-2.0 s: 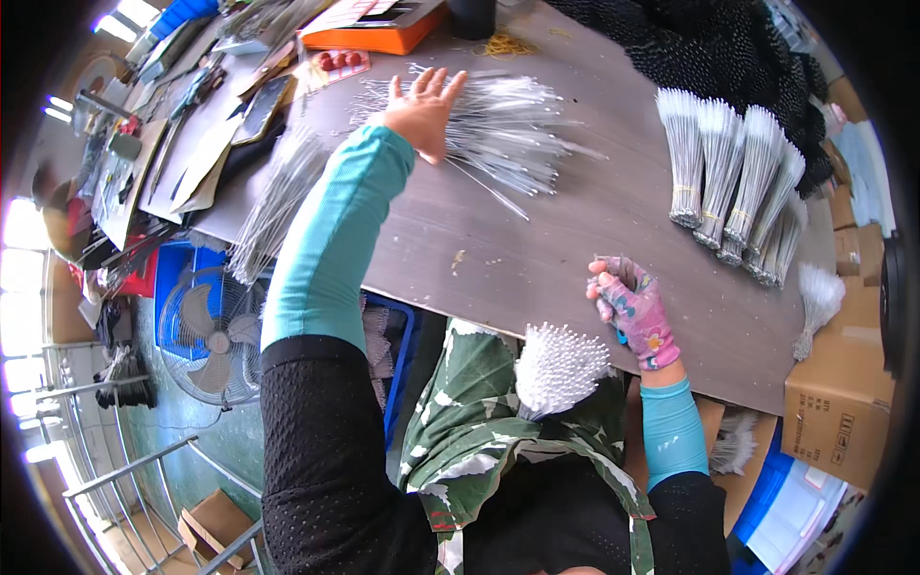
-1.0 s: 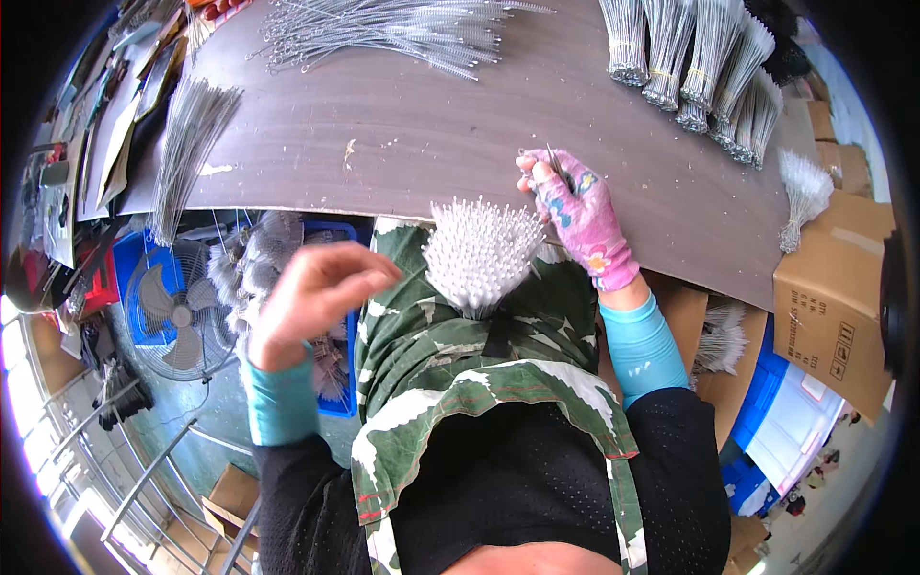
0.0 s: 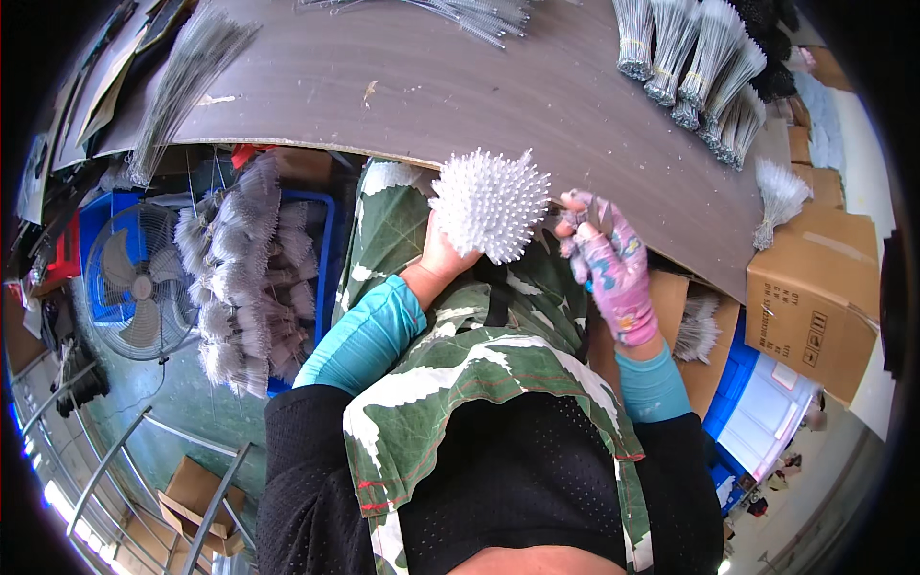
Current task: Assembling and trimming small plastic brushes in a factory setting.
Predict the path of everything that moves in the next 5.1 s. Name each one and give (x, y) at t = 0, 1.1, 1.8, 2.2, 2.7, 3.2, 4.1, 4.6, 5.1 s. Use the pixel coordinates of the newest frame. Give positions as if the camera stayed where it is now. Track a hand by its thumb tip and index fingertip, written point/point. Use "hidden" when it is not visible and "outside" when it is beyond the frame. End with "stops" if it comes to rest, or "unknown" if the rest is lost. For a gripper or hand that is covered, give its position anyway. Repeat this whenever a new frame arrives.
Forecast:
small metal thread snips: (578, 220) (555, 262) (555, 242) (551, 238) (550, 237) (550, 240) (550, 243) (559, 246) (562, 204)
right hand: (584, 228)/(569, 197) (561, 251)/(563, 283) (564, 222)/(558, 267) (559, 233)/(558, 255) (557, 229)/(560, 254) unknown

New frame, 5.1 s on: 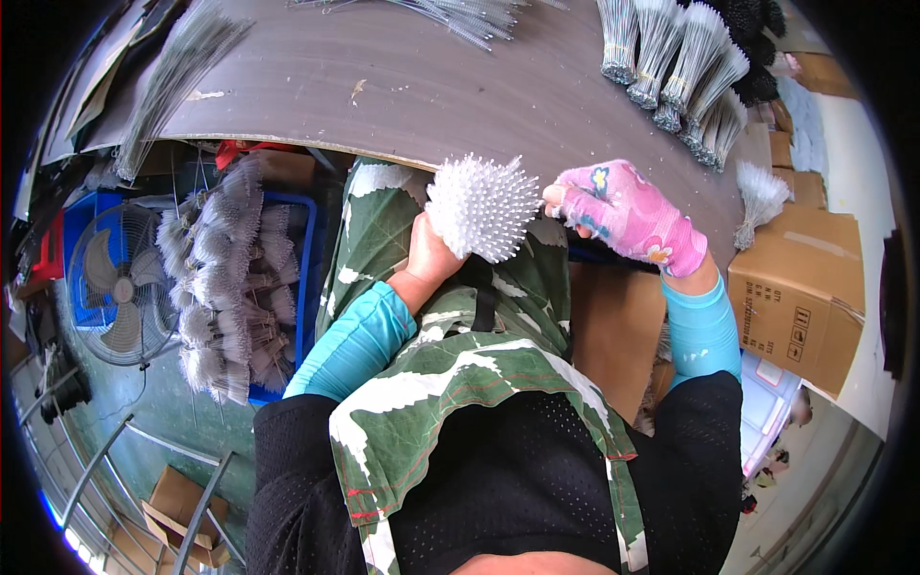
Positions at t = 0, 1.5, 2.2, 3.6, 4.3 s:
small metal thread snips: (548, 203) (532, 176) (544, 192) (545, 200) (546, 204)
right hand: (554, 191)/(564, 212) (530, 197)/(556, 186) (542, 200)/(569, 224) (541, 205)/(566, 230) (542, 202)/(573, 227)

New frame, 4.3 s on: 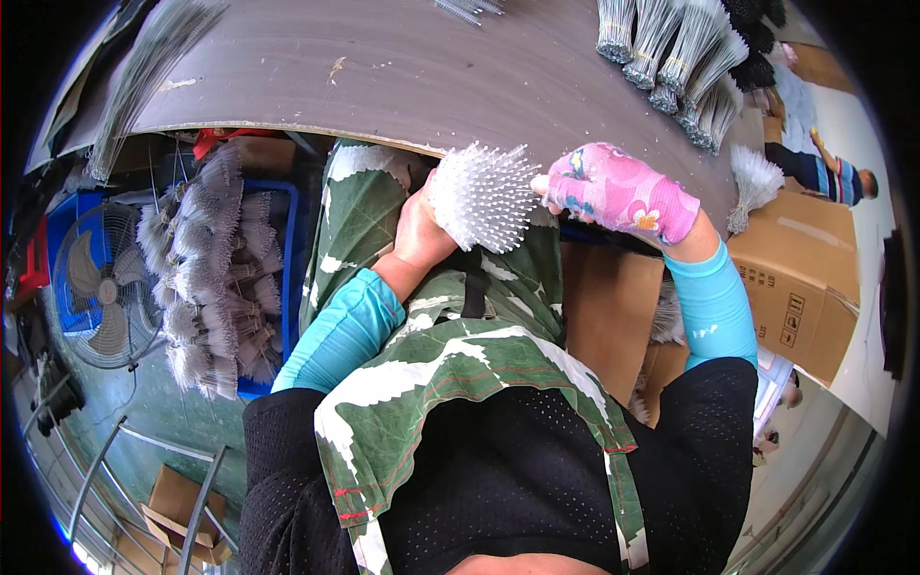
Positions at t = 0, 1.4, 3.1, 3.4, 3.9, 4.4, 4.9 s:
small metal thread snips: (539, 185) (535, 171) (537, 221) (528, 225) hidden hidden hidden
right hand: (535, 184)/(567, 210) (532, 178)/(563, 181) (538, 216)/(554, 243) (528, 223)/(546, 245) (524, 215)/(549, 218) (525, 172)/(550, 176) (512, 192)/(536, 166)

